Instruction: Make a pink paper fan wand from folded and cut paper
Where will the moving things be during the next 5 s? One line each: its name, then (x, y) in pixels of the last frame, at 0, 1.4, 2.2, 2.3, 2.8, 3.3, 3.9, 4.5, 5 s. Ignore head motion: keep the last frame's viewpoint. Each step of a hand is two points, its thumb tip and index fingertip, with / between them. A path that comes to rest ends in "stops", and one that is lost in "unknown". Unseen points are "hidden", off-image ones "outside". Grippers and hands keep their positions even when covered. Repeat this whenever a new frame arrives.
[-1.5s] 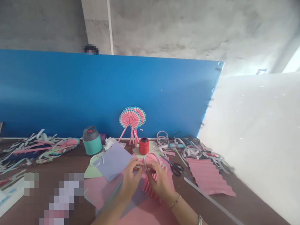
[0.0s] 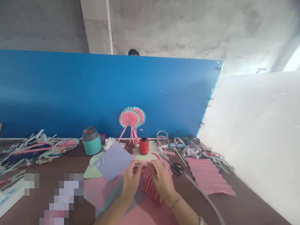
white tape roll: (154, 161) (156, 161) (155, 158) (155, 157) (159, 155) (161, 158) (162, 159) (161, 161) (159, 163)
folded pink paper strip: (145, 164) (146, 165) (144, 161) (144, 160) (145, 157) (147, 156) (148, 159) (147, 164) (146, 165)
left hand: (142, 164)/(143, 165) (145, 167)/(147, 166) (139, 161)/(137, 156) (139, 160)/(136, 155) (138, 160)/(136, 154) (138, 160)/(135, 154) (140, 160)/(134, 152) (142, 161)/(137, 151) (142, 162)/(138, 151)
right hand: (150, 165)/(149, 170) (150, 165)/(149, 171) (151, 169)/(142, 163) (151, 168)/(142, 162) (154, 163)/(150, 160) (159, 160)/(157, 154) (158, 159)/(157, 155) (157, 162)/(156, 155) (155, 165)/(154, 157)

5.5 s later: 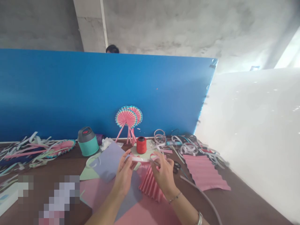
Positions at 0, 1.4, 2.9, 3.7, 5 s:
white tape roll: (157, 159) (150, 162) (154, 161) (154, 163) (153, 163)
folded pink paper strip: (142, 160) (136, 163) (134, 160) (134, 160) (131, 165)
left hand: (131, 156)/(130, 149) (131, 157)/(136, 151) (126, 154)/(130, 147) (125, 154)/(130, 147) (138, 163)/(135, 148)
right hand: (153, 160)/(152, 155) (147, 164)/(145, 162) (152, 163)/(150, 161) (152, 164)/(148, 164) (149, 164)/(147, 165)

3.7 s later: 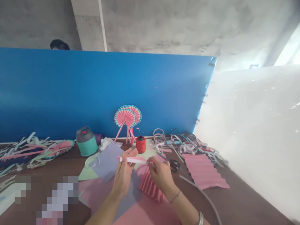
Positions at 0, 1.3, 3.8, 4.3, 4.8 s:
white tape roll: (153, 162) (153, 163) (149, 162) (151, 161) (164, 159)
folded pink paper strip: (133, 160) (131, 164) (131, 177) (133, 182) (118, 177)
left hand: (124, 154)/(129, 147) (137, 163)/(134, 148) unknown
right hand: (151, 163)/(147, 164) (149, 163)/(146, 164) (148, 165)/(145, 170) (149, 166)/(146, 172) (156, 156)/(155, 160)

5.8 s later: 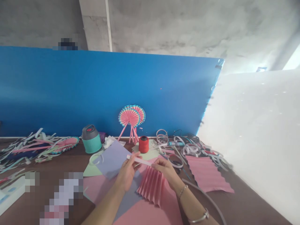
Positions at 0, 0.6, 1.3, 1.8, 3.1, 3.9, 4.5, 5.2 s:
folded pink paper strip: (141, 161) (143, 160) (147, 159) (149, 163) (155, 165) (156, 162) (153, 161) (151, 159)
left hand: (136, 155)/(141, 154) (134, 153)/(138, 155) (138, 156)/(137, 160) (145, 162)/(145, 159) (149, 165)/(150, 163) (150, 166)/(150, 165) (147, 167)/(150, 166) (146, 167)/(150, 164)
right hand: (151, 164)/(155, 169) (154, 162)/(158, 168) (158, 160)/(154, 154) (153, 163)/(148, 163) (149, 166)/(146, 169) (150, 165)/(149, 169) stops

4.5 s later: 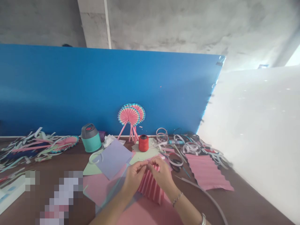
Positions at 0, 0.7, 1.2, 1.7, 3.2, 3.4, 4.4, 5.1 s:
folded pink paper strip: (153, 160) (151, 158) (151, 158) (150, 157) (152, 155) (154, 156) (138, 147) (139, 149)
pleated pink paper with teal edges: (151, 186) (151, 186) (151, 186) (151, 186) (151, 186) (151, 186) (151, 186) (142, 183)
left hand: (147, 166)/(150, 164) (146, 166)/(150, 162) (147, 166)/(150, 162) (146, 166)/(145, 153) (145, 166)/(147, 155) (143, 162)/(142, 152) (126, 155)/(125, 148) (128, 154)/(126, 149)
right hand: (149, 163)/(150, 169) (148, 163)/(149, 169) (149, 163)/(150, 169) (150, 164)/(151, 169) (150, 164)/(150, 168) (151, 163)/(152, 167) (164, 157)/(164, 159) (160, 192)/(140, 170)

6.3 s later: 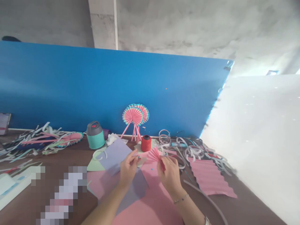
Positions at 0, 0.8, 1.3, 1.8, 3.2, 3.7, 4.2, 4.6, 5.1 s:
folded pink paper strip: (143, 154) (144, 157) (146, 158) (147, 159) (147, 162) (148, 161) (147, 163) (149, 167) (150, 168)
pleated pink paper with teal edges: (156, 156) (152, 161) (151, 165) (151, 167) (162, 176) (162, 177) (159, 178) (153, 172) (154, 173)
left hand: (139, 157)/(138, 150) (140, 157)/(139, 151) (140, 157)/(139, 151) (139, 158)/(139, 151) (141, 158)/(142, 158) (144, 158)/(143, 156) (144, 160)/(143, 159) (149, 164)/(149, 164) (149, 164)/(150, 163)
right hand: (162, 162)/(157, 161) (159, 166)/(152, 157) (153, 166)/(149, 169) (152, 170)/(153, 171) (156, 164)/(154, 162) (158, 163)/(156, 164) (154, 173)/(153, 168) (151, 171)/(150, 172) (154, 171)/(151, 171)

